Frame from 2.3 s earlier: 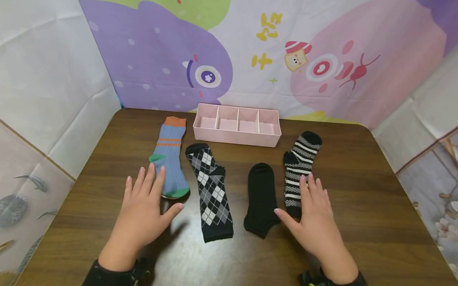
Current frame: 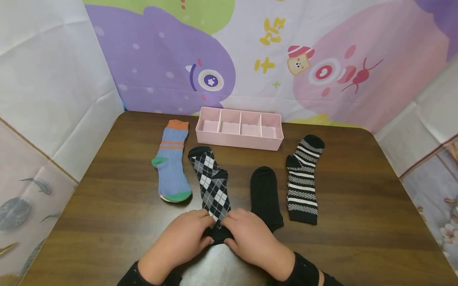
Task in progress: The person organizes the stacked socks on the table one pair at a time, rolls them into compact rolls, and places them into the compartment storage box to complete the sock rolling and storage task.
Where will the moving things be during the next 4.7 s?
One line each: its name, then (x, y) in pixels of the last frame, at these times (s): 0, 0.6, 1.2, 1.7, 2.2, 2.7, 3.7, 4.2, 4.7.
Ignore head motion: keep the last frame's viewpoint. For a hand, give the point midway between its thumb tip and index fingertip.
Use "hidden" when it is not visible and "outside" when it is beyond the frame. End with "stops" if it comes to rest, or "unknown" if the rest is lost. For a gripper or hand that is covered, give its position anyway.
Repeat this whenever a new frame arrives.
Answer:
left hand: (212, 229) (211, 232) (213, 222) (208, 213) (208, 216) (209, 222) (209, 219) (208, 217) (210, 221)
right hand: (221, 228) (225, 227) (221, 214) (223, 218) (222, 219) (219, 222) stops

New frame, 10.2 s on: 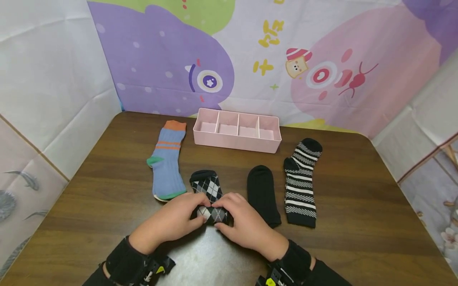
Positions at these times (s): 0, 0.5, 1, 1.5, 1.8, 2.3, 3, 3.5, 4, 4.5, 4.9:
black and grey argyle socks: (210, 202) (209, 203) (211, 204) (211, 207) (212, 207) (212, 208) (211, 209) (209, 209) (210, 211) (213, 213) (213, 216)
right hand: (213, 211) (214, 208) (214, 207) (212, 210) (212, 212) (211, 217) (214, 203) (215, 204) (213, 208) (216, 200) (211, 210)

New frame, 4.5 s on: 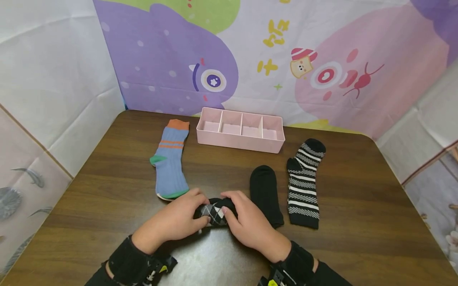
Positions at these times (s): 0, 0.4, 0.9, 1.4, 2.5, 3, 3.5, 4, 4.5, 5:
left hand: (209, 208) (208, 208) (213, 208) (211, 214) (212, 214) (213, 213) (213, 214) (214, 210) (214, 210) (197, 163)
right hand: (219, 199) (214, 210) (216, 210) (215, 212) (218, 205) (214, 216) stops

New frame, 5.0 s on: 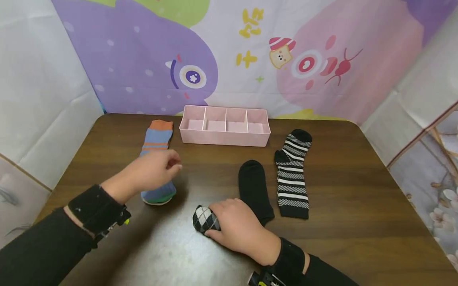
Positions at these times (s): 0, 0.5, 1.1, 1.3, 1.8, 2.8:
black and grey argyle socks: (208, 219) (208, 219) (208, 219) (208, 220) (204, 149) (189, 114)
left hand: (182, 164) (177, 120) (184, 124) (184, 125) (182, 126) (183, 128)
right hand: (207, 218) (207, 217) (208, 217) (213, 220) (209, 156) (188, 117)

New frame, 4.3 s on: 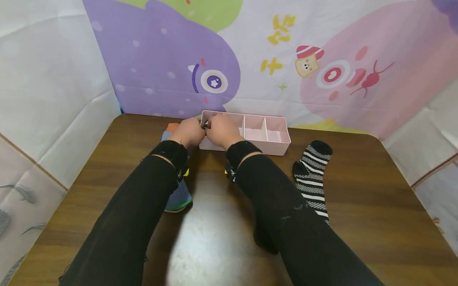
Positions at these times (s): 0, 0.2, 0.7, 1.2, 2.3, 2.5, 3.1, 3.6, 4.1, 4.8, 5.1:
blue socks with orange stripes: (180, 194) (180, 194) (180, 194) (171, 167) (184, 193) (189, 203) (213, 212) (211, 209) stops
left hand: (199, 135) (196, 133) (190, 131) (179, 150) (187, 172) (193, 180) (214, 185) (221, 209) (216, 250) (217, 260) (217, 256)
right hand: (211, 132) (211, 134) (198, 165) (181, 201) (192, 242) (193, 254) (218, 258) (220, 254) stops

